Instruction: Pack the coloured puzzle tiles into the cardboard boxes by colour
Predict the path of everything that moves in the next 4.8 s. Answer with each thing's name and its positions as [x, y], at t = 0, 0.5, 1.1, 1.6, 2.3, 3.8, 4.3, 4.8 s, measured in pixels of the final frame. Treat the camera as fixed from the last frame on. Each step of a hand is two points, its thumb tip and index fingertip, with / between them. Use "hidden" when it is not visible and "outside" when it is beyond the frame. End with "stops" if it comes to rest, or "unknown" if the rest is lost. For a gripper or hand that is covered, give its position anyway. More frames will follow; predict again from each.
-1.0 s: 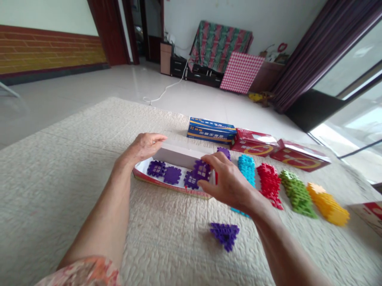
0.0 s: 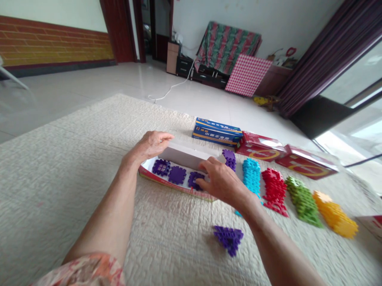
purple window tile: hidden [229, 180] [229, 180] [231, 176] [162, 165] stops
right hand: [200, 178]/[201, 171] [238, 179]/[236, 172] [231, 177]/[230, 173] [240, 174]/[239, 172] [170, 162]/[170, 163] [239, 175]/[237, 171] [230, 181]/[232, 171] [236, 182]/[231, 181]

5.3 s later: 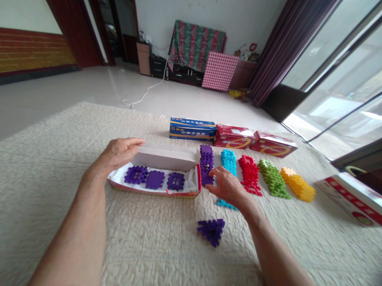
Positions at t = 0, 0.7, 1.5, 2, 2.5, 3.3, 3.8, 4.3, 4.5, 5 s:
solid purple square tile: [207, 180] [211, 176] [157, 178] stops
purple square frame tile: hidden hidden hidden [203, 167] [207, 167] [207, 161] [175, 180] stops
right hand: [208, 185]/[209, 176] [212, 182]/[213, 174] [159, 183]/[157, 174] [212, 156]/[210, 157] [209, 165]/[207, 161] [215, 157]/[215, 155] [179, 174]/[178, 176] [180, 173]/[180, 175] [195, 161]/[193, 164] [212, 162]/[210, 158]

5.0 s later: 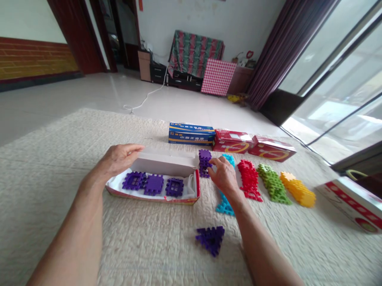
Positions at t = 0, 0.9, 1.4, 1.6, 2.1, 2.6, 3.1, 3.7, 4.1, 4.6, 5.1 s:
purple square frame tile: [205, 171] [205, 165] [134, 180] [133, 179] [134, 181] [134, 181] [134, 181] [134, 181] [134, 181] hidden hidden
purple open-centred tile: hidden hidden hidden hidden hidden [207, 167] [207, 167] [212, 168] [214, 167] [209, 158] [148, 182]
left hand: [138, 154]/[144, 149] [136, 152]/[143, 148] [133, 150]/[143, 145] [133, 150]/[144, 145] [134, 151]/[143, 146] [138, 154]/[142, 150] [202, 165]/[205, 163] [209, 164]/[208, 164] [207, 162]/[207, 161] [196, 150]/[197, 149] [144, 171]/[146, 171]
right hand: [210, 167]/[209, 163] [211, 162]/[213, 160] [141, 176]/[142, 175] [138, 176]/[140, 174] [186, 156]/[187, 159] [232, 174]/[229, 176] [257, 199]/[250, 199] [253, 197]/[244, 196] [251, 197]/[244, 197] [231, 206]/[226, 207] [225, 201]/[222, 200]

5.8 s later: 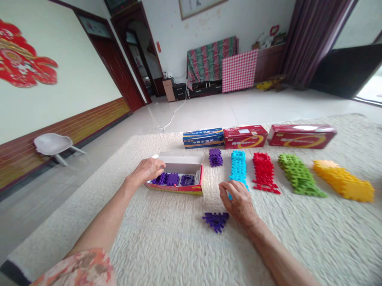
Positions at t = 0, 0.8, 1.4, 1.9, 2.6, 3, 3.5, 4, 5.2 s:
purple open-centred tile: [216, 160] [218, 160] [198, 150] [173, 178] hidden hidden hidden [178, 178] [178, 178]
solid purple square tile: [215, 152] [215, 152] [215, 152] [215, 152] hidden hidden hidden hidden [219, 161]
left hand: [161, 169]/[164, 169] [213, 156]/[215, 155] [195, 148]/[197, 147] [171, 173]/[174, 174] unknown
right hand: [222, 188]/[220, 189] [228, 185]/[225, 186] [229, 184]/[226, 186] [228, 185]/[225, 187] [229, 184]/[227, 186] stops

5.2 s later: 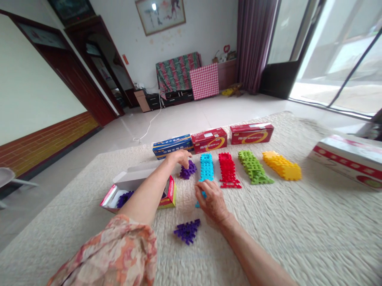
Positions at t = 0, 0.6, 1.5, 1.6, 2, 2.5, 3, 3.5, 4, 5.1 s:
solid purple square tile: [189, 167] [189, 165] [152, 189] [158, 191] [160, 193] stops
purple lattice tile: hidden hidden [190, 167] [190, 167] [190, 167] [190, 167] [194, 169] [188, 160] [132, 193] [125, 199]
left hand: [186, 169]/[192, 158] [185, 165]/[192, 154] [148, 199]/[157, 183] [152, 200]/[161, 184] [152, 199]/[162, 185] [179, 170]/[183, 166] [198, 172]/[196, 165] [187, 164]/[188, 158] [127, 196]/[139, 182] [112, 203]/[130, 192]

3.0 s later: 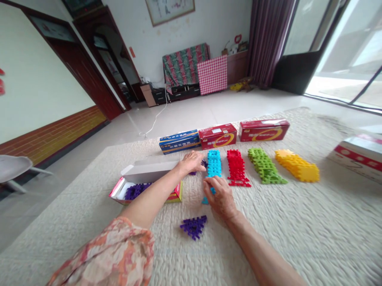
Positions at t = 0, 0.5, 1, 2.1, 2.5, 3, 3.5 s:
purple lattice tile: [202, 165] [195, 156] [140, 186] [133, 192] stops
left hand: [205, 169]/[204, 161] [194, 159]/[195, 154] [135, 189]/[147, 176] [121, 194]/[138, 185] [138, 181]/[148, 176] [198, 165]/[198, 162] [198, 167]/[197, 164]

